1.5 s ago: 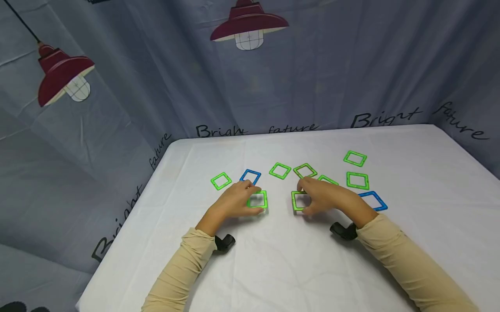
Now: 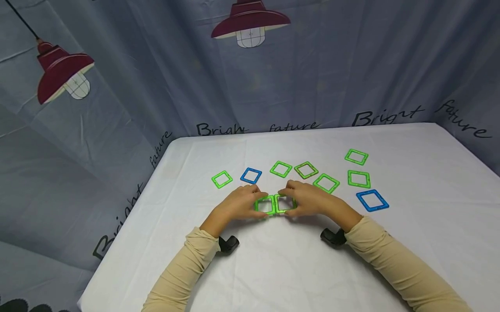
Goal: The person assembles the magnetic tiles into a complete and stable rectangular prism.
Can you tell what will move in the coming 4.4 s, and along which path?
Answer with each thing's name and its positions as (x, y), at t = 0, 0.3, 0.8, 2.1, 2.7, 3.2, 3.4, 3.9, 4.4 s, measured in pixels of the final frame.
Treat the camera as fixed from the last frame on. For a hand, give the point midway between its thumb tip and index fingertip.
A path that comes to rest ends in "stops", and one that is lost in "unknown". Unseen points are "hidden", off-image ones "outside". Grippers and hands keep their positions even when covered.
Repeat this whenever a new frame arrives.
green square magnetic tile: (222, 179) (222, 179) (222, 179) (227, 185) (236, 192) (246, 195) (250, 198) (257, 202) (256, 202)
left hand: (274, 206) (273, 209) (268, 203) (241, 185) (247, 189) (259, 197) (262, 200) (264, 205) (263, 205)

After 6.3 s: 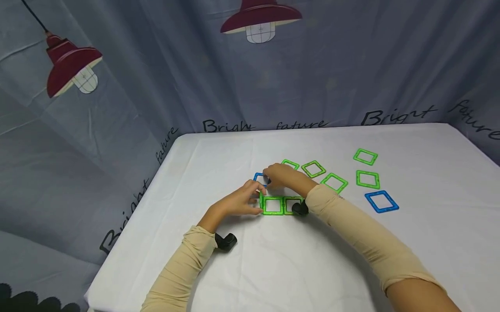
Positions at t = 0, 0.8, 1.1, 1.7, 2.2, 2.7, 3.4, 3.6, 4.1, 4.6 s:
blue and red square magnetic tile: (262, 179) (270, 184) (273, 184) (272, 189) stops
right hand: (273, 184) (284, 188) (286, 184) (285, 185) (285, 188) (285, 189) (285, 189) (285, 189) (286, 191) (293, 172)

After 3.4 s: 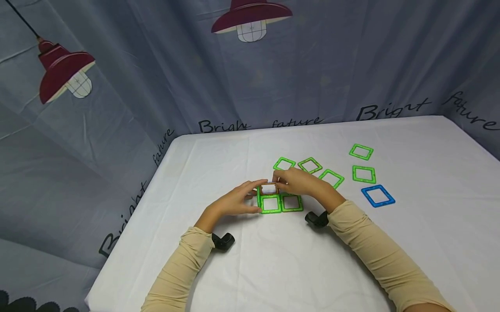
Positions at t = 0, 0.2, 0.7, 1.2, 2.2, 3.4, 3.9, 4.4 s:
green square magnetic tile: (284, 165) (284, 165) (284, 165) (284, 165) (280, 171) (290, 185) stops
right hand: (281, 186) (281, 186) (283, 188) (289, 169) (285, 170) (293, 181) stops

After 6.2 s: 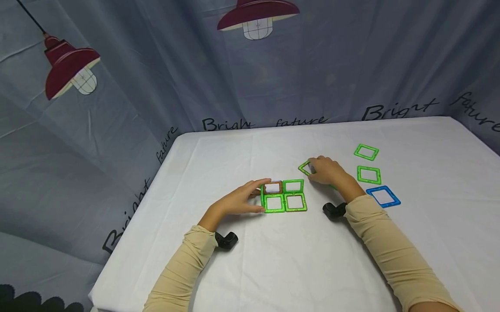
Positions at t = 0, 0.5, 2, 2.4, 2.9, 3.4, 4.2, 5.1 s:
green square magnetic tile with reddish underside: (309, 168) (299, 160) (272, 190) stops
green square magnetic tile: (335, 180) (335, 180) (335, 180) (335, 180) (335, 180) (334, 180) (328, 178) (297, 185)
right hand: (315, 168) (305, 163) (280, 192) (286, 188) (308, 173) (330, 172) (330, 174) (302, 183)

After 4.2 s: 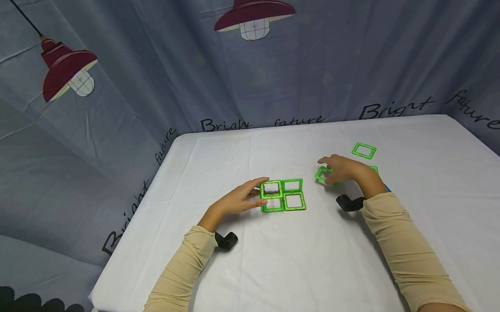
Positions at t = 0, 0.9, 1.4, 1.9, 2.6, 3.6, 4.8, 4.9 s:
green square magnetic tile: (326, 177) (296, 184) (292, 189) stops
blue square magnetic tile: (388, 190) (388, 190) (388, 190) (388, 190) (388, 190) hidden (383, 195) (374, 193)
right hand: (328, 173) (301, 183) (294, 189) (294, 190) (294, 189) (313, 175) (376, 180) unknown

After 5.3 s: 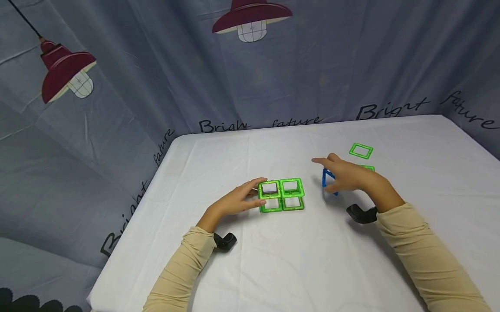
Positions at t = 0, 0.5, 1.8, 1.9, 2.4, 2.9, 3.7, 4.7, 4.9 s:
blue square magnetic tile: (330, 181) (311, 188) (305, 192) stops
green square magnetic tile: (366, 171) (366, 171) (366, 171) (366, 171) (366, 171) (366, 171) hidden (362, 177) (360, 180)
right hand: (326, 175) (307, 185) (304, 186) (304, 186) (304, 186) (304, 188) (329, 171) (366, 169) (364, 170)

